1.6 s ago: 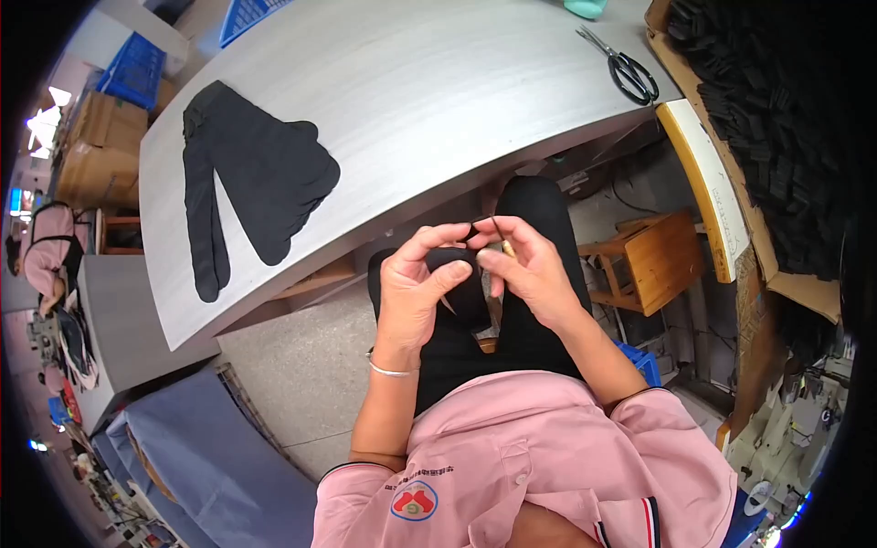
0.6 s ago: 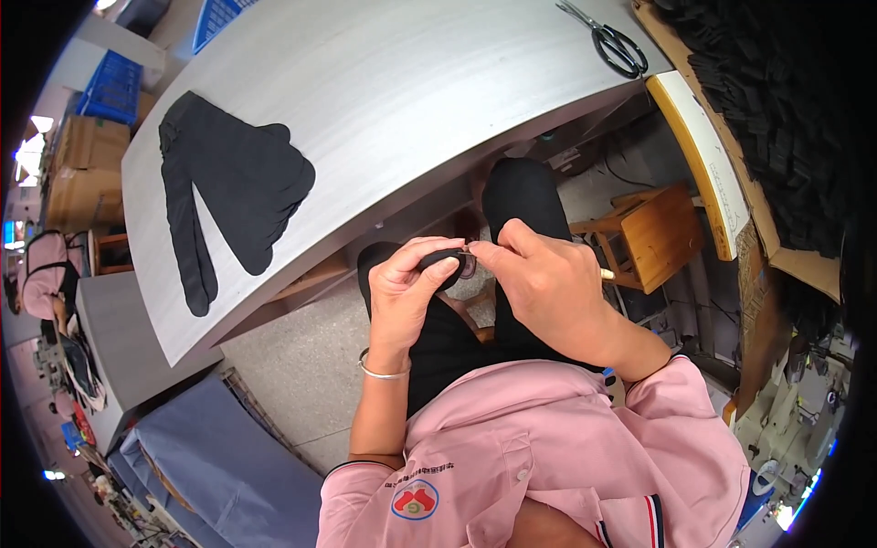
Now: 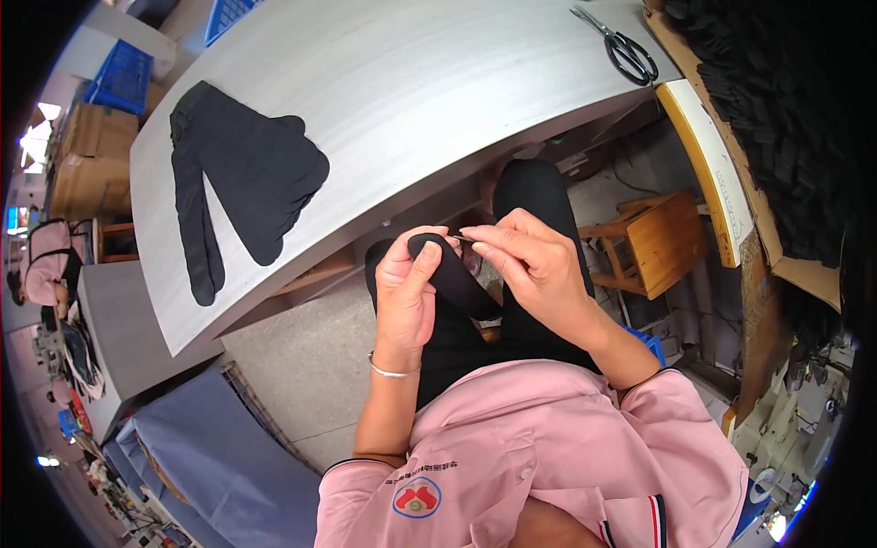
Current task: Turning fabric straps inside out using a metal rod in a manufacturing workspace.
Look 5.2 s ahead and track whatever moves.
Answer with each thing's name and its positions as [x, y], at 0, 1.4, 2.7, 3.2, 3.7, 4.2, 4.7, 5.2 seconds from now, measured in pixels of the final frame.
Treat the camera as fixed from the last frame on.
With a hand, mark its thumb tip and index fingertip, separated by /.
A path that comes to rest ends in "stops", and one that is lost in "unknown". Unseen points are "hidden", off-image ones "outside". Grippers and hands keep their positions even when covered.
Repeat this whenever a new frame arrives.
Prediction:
black padded strap: [452, 278] [427, 195] [431, 170] [436, 172] [451, 199] [590, 285] [625, 392] hidden
wooden-handled awl: [473, 241] [494, 236] [516, 283] [531, 276] [537, 297] [640, 348] hidden hidden
left hand: [432, 247]/[439, 230] [428, 94]/[382, 66] [480, 245]/[470, 232] [472, 226]/[482, 217] [457, 222]/[468, 212] [592, 246]/[579, 256] [476, 203]/[477, 190] [335, 189]/[327, 167]
right hand: [485, 247]/[475, 229] [459, 249]/[463, 260] [490, 282]/[499, 271] [499, 278]/[508, 270] [515, 304]/[525, 290] [624, 344]/[625, 334] [621, 412]/[634, 404] [608, 182]/[601, 159]

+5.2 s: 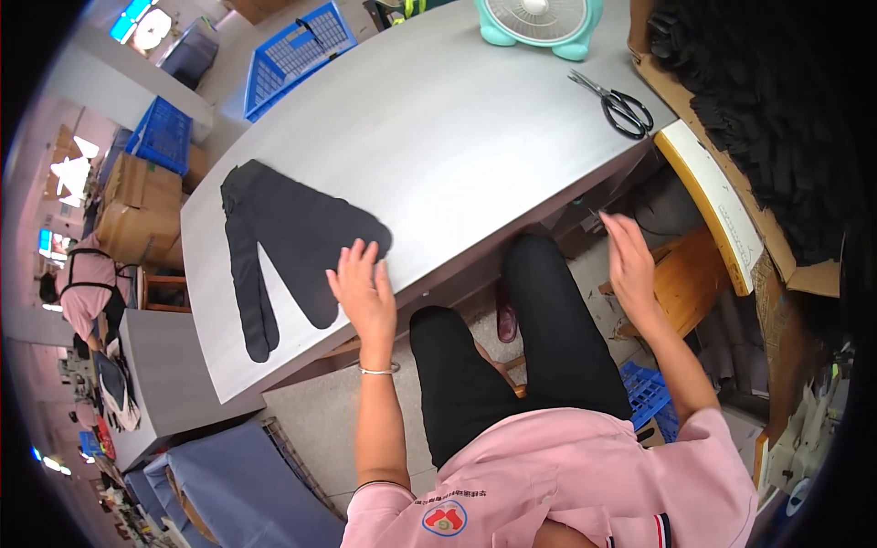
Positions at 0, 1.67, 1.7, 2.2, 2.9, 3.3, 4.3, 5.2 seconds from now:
gray foam strip: hidden [803, 133] [803, 137] [785, 146] [746, 207] [741, 204] hidden [769, 128]
gray foam strip: hidden hidden hidden [756, 122] [727, 175] [714, 176] hidden hidden
small stack of black fabric sleeves: [322, 219] [357, 187] [359, 186] [363, 187] [369, 188] [368, 185] [360, 187] [354, 191]
left hand: [379, 265]/[372, 246] [429, 251]/[417, 228] [429, 251]/[417, 228] unknown
right hand: [618, 239]/[609, 220] [800, 153]/[797, 153] [793, 160]/[790, 159] [753, 178]/[746, 176] [729, 272]/[708, 265] [709, 277]/[704, 271] [804, 261]/[800, 257] [758, 195]/[745, 189]

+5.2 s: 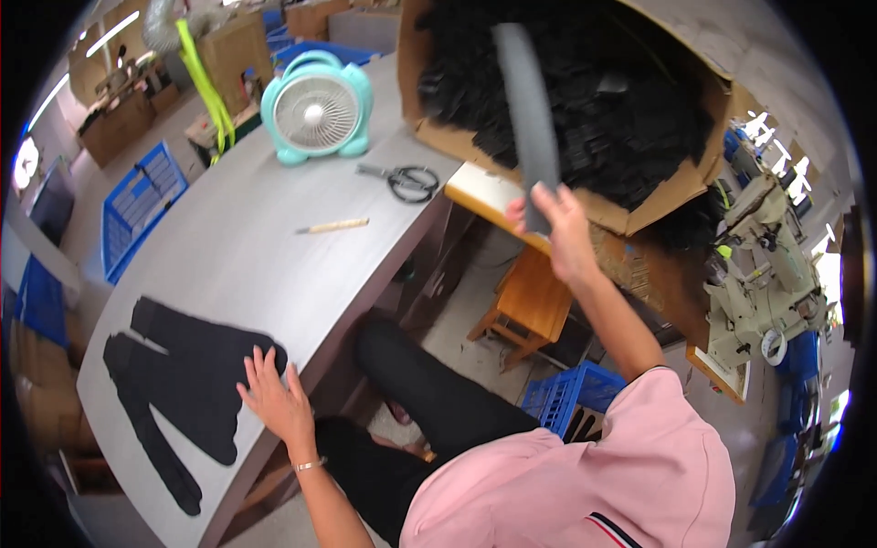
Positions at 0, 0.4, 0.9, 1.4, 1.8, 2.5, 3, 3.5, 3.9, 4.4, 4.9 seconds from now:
gray foam strip: [532, 123] [293, 281] [363, 355] [400, 345] [423, 357] [440, 360] [442, 361] [426, 355] [410, 342] [404, 345] [411, 346]
black fabric sleeve: hidden hidden hidden hidden [216, 332] [207, 322] [254, 312] [254, 306] [249, 311] [259, 317] [273, 319]
left hand: [287, 369]/[269, 354] [292, 366]/[270, 349] [308, 357]/[298, 352] [302, 361]/[301, 357] [267, 352]/[264, 351] [233, 327]/[234, 326] [294, 369]/[268, 353] [337, 329]/[328, 319] [297, 351]/[296, 340] [310, 372]/[305, 358] [297, 381]/[295, 371]
right hand: [539, 185]/[528, 187] [379, 343]/[368, 354] [462, 361]/[456, 359] [370, 323]/[365, 323] [392, 339]/[388, 341] [410, 342]/[407, 344] [411, 340]/[407, 338] [400, 339]/[400, 337] [351, 344]/[347, 328] [323, 357]/[319, 334] [314, 371]/[310, 348]

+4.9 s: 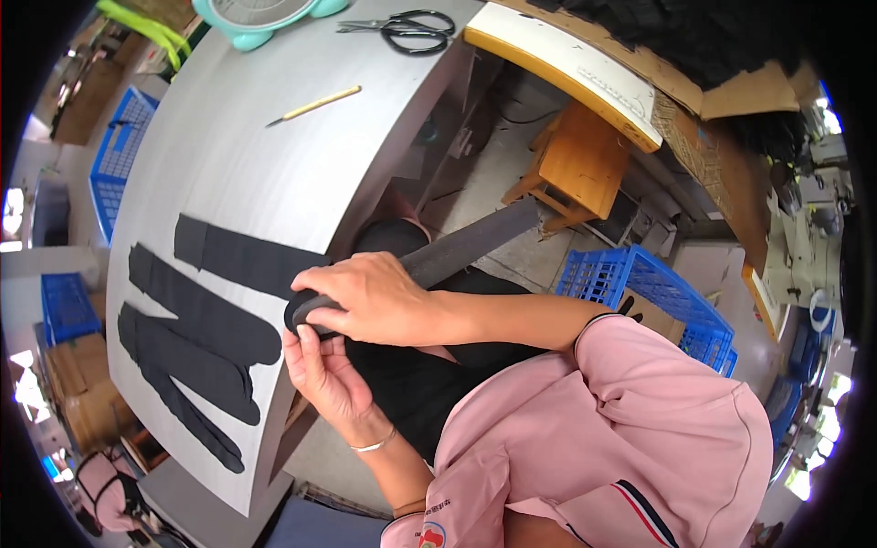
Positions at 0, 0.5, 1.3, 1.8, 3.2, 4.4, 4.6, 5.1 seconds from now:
gray foam strip: [438, 258] [442, 263] [370, 296] [380, 299] [390, 312] [430, 290] [454, 279] [437, 274]
black fabric sleeve: [254, 260] [246, 261] [245, 271] [255, 271] [261, 272] [270, 250] [278, 242] [281, 246]
left hand: [299, 329]/[297, 314] [323, 310]/[313, 298] [337, 311]/[332, 292] [346, 307]/[356, 298] [360, 303]/[362, 305] [388, 276]/[384, 279] [374, 280]/[379, 278] [405, 271]/[408, 284]
right hand: [317, 315]/[307, 284] [342, 295]/[335, 274] [346, 300]/[345, 285] [366, 299]/[365, 274] [378, 306]/[381, 298] [403, 259]/[395, 244] [399, 246]/[394, 235] [409, 247]/[406, 235]

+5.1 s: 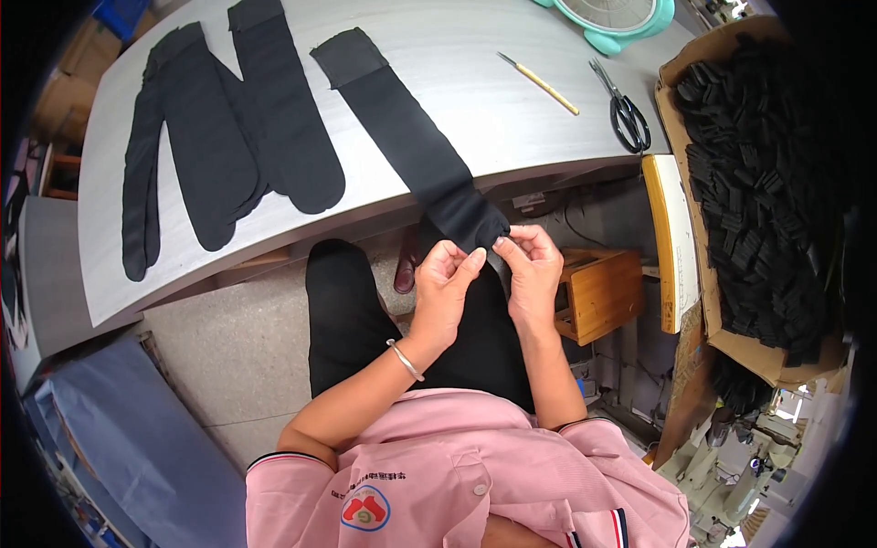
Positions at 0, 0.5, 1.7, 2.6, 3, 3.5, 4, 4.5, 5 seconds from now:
black fabric sleeve: [408, 134] [406, 135] [421, 134] [419, 126] [416, 122] [401, 133] [413, 131] [425, 146] [417, 141]
left hand: [481, 254]/[469, 265] [487, 232]/[498, 226] [487, 211]/[508, 216] [488, 222]/[501, 228] [482, 219]/[498, 225] [446, 174]/[465, 184] [461, 185]/[484, 200] [475, 203]/[488, 215] [478, 215]/[498, 234]
right hand: [498, 240]/[505, 231] [489, 247]/[508, 241] [493, 239]/[524, 216] [483, 270]/[484, 246] [484, 268]/[485, 226] [464, 267]/[469, 237] [469, 270]/[473, 233] [480, 287]/[484, 262] [483, 270]/[481, 231]

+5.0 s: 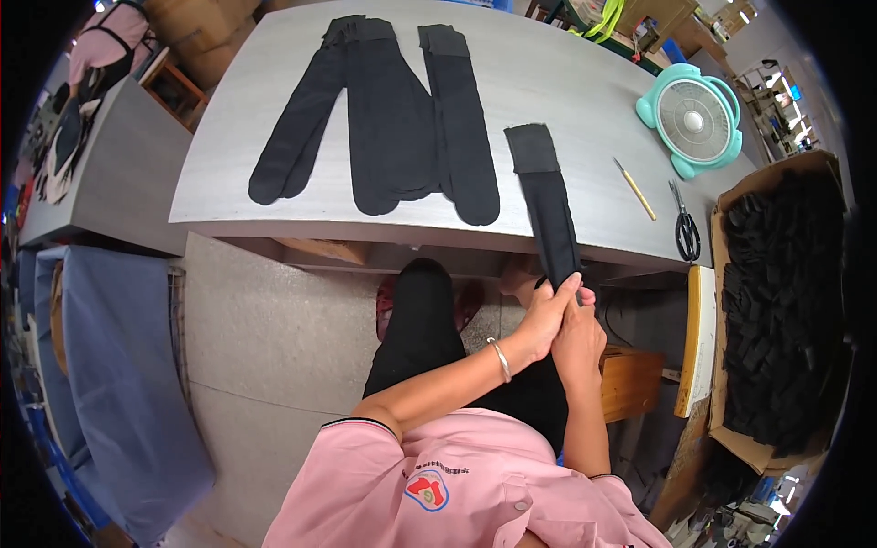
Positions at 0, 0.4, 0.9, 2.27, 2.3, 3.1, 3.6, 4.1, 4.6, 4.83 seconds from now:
gray foam strip: hidden hidden [586, 389] [577, 376] [577, 378] [539, 336] [546, 305] [550, 311] [542, 324] [537, 333]
black fabric sleeve: [545, 203] [549, 211] [547, 224] [543, 237] [545, 235] [540, 238] [540, 212] [550, 210] [551, 221] [549, 227]
left hand: [578, 270]/[584, 291] [577, 264]/[579, 282] [571, 283]/[579, 295] [563, 270]/[568, 284] [562, 266]/[567, 281] [566, 284]/[567, 295] [558, 250]/[564, 259] [573, 261]/[574, 272] [568, 279]/[571, 284] [557, 286]/[564, 296]
right hand: [560, 319]/[568, 287] [554, 312]/[559, 310] [553, 320]/[557, 295] [538, 323]/[542, 316] [540, 322]/[544, 314] [540, 329]/[542, 334] [588, 232]/[590, 213] [546, 147]/[554, 172] stops

